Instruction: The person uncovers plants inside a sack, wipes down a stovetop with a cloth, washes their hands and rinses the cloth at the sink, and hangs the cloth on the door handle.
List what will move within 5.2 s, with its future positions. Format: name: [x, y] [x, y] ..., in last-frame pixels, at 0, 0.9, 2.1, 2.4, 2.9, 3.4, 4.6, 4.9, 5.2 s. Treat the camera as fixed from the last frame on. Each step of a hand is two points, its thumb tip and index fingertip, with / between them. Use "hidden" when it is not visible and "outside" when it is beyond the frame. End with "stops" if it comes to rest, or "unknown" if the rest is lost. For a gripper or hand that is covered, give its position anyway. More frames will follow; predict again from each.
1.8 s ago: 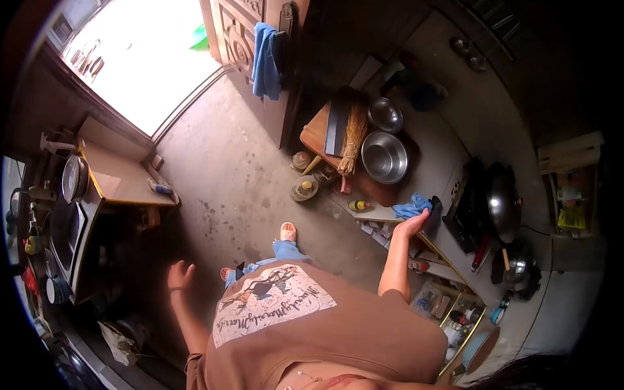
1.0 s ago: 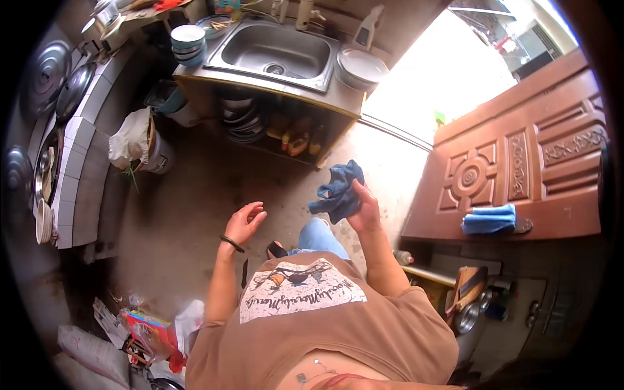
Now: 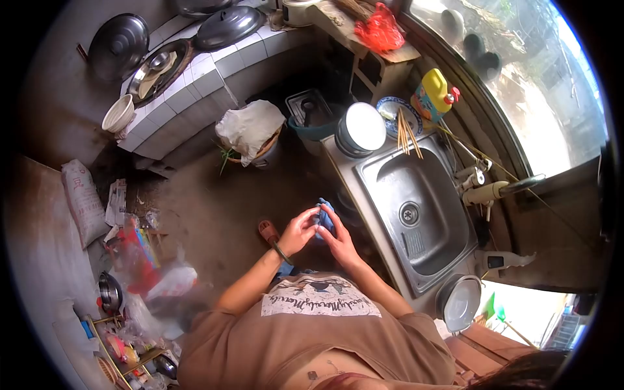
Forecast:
blue cleaning cloth: [325, 217] [227, 61] [212, 52] [202, 50] [188, 66] [189, 55] [197, 62] [197, 65] [183, 74]
left hand: [317, 227]/[319, 207] [174, 124]/[174, 123] [177, 81]/[176, 75] stops
right hand: [320, 228]/[324, 207] [227, 60]/[228, 55] [216, 55]/[212, 51] [206, 55]/[202, 51] [188, 72]/[185, 67] [191, 61]/[189, 56] [200, 68]/[197, 64] [199, 70]/[196, 65] [186, 80]/[182, 75]

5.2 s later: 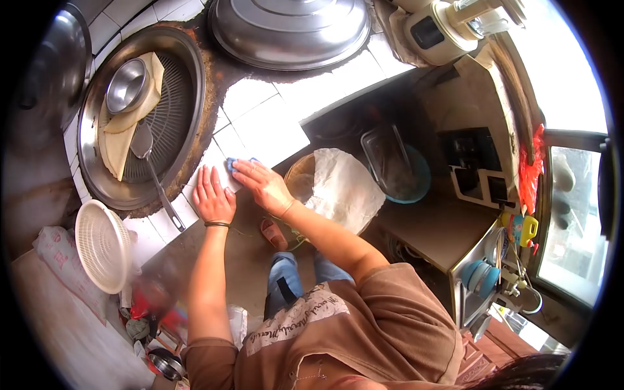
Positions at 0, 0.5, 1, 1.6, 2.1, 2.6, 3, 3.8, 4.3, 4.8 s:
blue cleaning cloth: [237, 167] [278, 100] [221, 156] [140, 235] [144, 252] [149, 268] hidden hidden [185, 167] [58, 204]
cream plastic colander: [103, 247] [103, 247] [103, 247] [103, 247] [103, 247] [108, 242] [105, 247] [93, 228] [152, 131] [157, 127]
beige rag: hidden [137, 251] [137, 251] [137, 251] hidden hidden hidden hidden [121, 242] [109, 294]
left hand: [225, 187]/[213, 166] [226, 190]/[210, 168] [219, 287]/[210, 280] [185, 306]/[179, 302] [137, 286]/[131, 283] [112, 276]/[119, 267] [94, 284]/[106, 265] [101, 289]/[114, 274] [119, 262]/[103, 259] [108, 311]/[102, 307]
right hand: [253, 186]/[237, 173] [288, 104]/[279, 93] [236, 172]/[224, 160] [159, 248]/[147, 244] [148, 266]/[138, 261] [146, 266]/[145, 259] [125, 261]/[130, 250] [105, 235]/[109, 228] [164, 138]/[181, 150] [60, 205]/[52, 194]

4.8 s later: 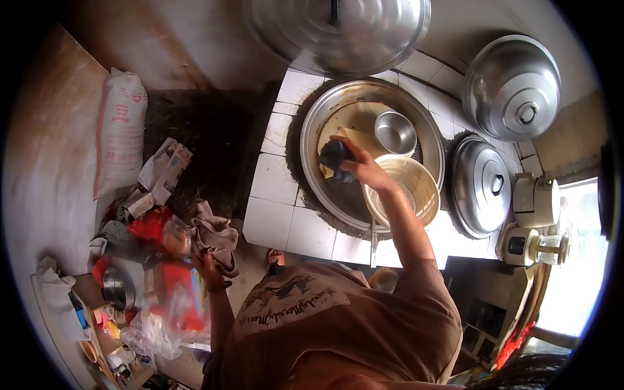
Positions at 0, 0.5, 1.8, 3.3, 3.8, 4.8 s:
blue cleaning cloth: [336, 159] [302, 72] [274, 110] [281, 193] [314, 227] [277, 274]
beige rag: [215, 237] [206, 267] [206, 265] [190, 257] [185, 257] [240, 228]
left hand: [207, 253]/[198, 240] [198, 274]/[195, 271] [202, 282]/[194, 279] [186, 270]/[181, 261] [180, 265]/[176, 257] [234, 232]/[228, 218]
right hand: [344, 166]/[332, 139] [294, 75]/[303, 70] [269, 132]/[270, 117] [293, 217]/[284, 205] [315, 250]/[312, 234] [285, 277]/[278, 263]

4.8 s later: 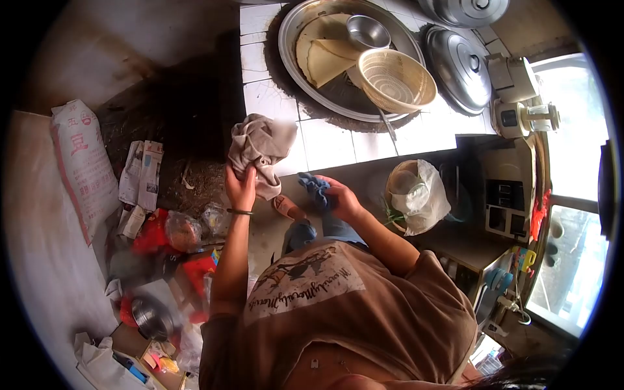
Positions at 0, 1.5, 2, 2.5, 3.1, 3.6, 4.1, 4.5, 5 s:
blue cleaning cloth: [316, 190] [481, 324] [491, 322] [505, 304] [522, 279] [522, 281] [517, 289] [496, 308] [498, 305]
beige rag: [261, 148] hidden hidden hidden [338, 177] stops
left hand: [251, 165]/[237, 156] [490, 316]/[489, 315] [494, 316]/[491, 318] [508, 301]/[508, 301] [524, 272]/[525, 275] [526, 274]/[527, 275] [519, 285]/[521, 285] [500, 303]/[499, 304] [502, 300]/[501, 301]
right hand: [327, 190]/[312, 178] [477, 331]/[476, 329] [494, 323]/[494, 323] [512, 319]/[511, 318] [536, 266]/[532, 263] [534, 265]/[531, 261] [530, 291]/[532, 288] [516, 308]/[518, 306] [519, 313]/[521, 311]

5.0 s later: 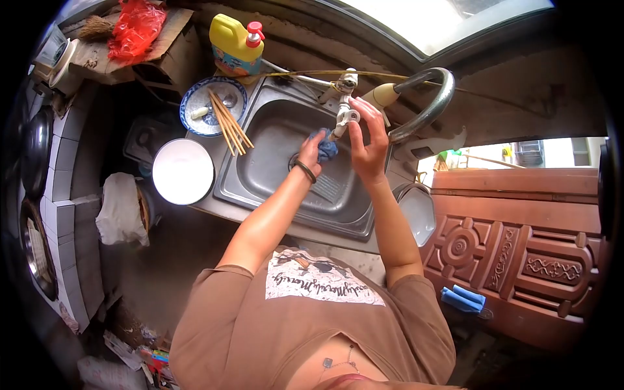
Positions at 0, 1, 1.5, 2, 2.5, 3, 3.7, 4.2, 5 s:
blue cleaning cloth: [327, 146] [273, 185] [271, 187] [282, 193] [299, 169] [272, 132] [324, 187] [351, 181] [326, 173]
wooden chopstick: [279, 131] [307, 153] [302, 164] [240, 116] stops
left hand: [322, 131]/[326, 133] [267, 167]/[271, 175] [266, 170]/[267, 178] [280, 177]/[281, 184] [294, 157]/[300, 157] [262, 149]/[258, 149] [322, 167]/[329, 173] [347, 175]/[356, 172] [326, 164]/[329, 158]
right hand: [357, 120]/[355, 106] [305, 142]/[304, 146] [291, 148]/[293, 157] [229, 96]/[238, 98] [300, 167]/[299, 164] [274, 144]/[274, 129] [320, 185]/[324, 179] [354, 169]/[355, 157] [330, 177]/[334, 164]

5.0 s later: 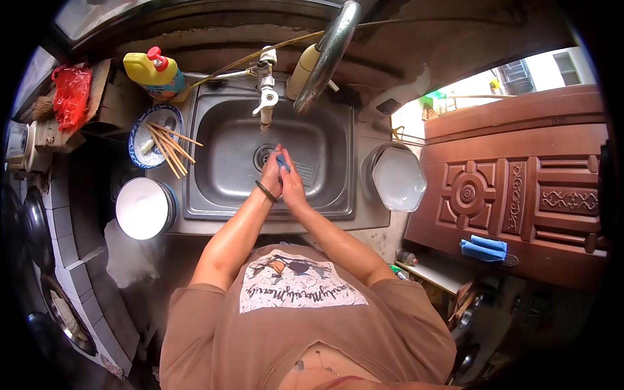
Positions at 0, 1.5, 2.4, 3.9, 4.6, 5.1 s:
blue cleaning cloth: [282, 162] [282, 154] [272, 153] [275, 159] [285, 162] [269, 152]
left hand: [279, 153]/[284, 144] [265, 153]/[277, 153] [274, 147]/[284, 144] [274, 155]/[288, 153] [279, 159]/[290, 152] [267, 150]/[276, 143]
right hand: [284, 166]/[287, 150] [290, 148]/[294, 144] [272, 162]/[269, 147] [276, 142]/[275, 134] [289, 145]/[289, 133] [270, 161]/[268, 147]

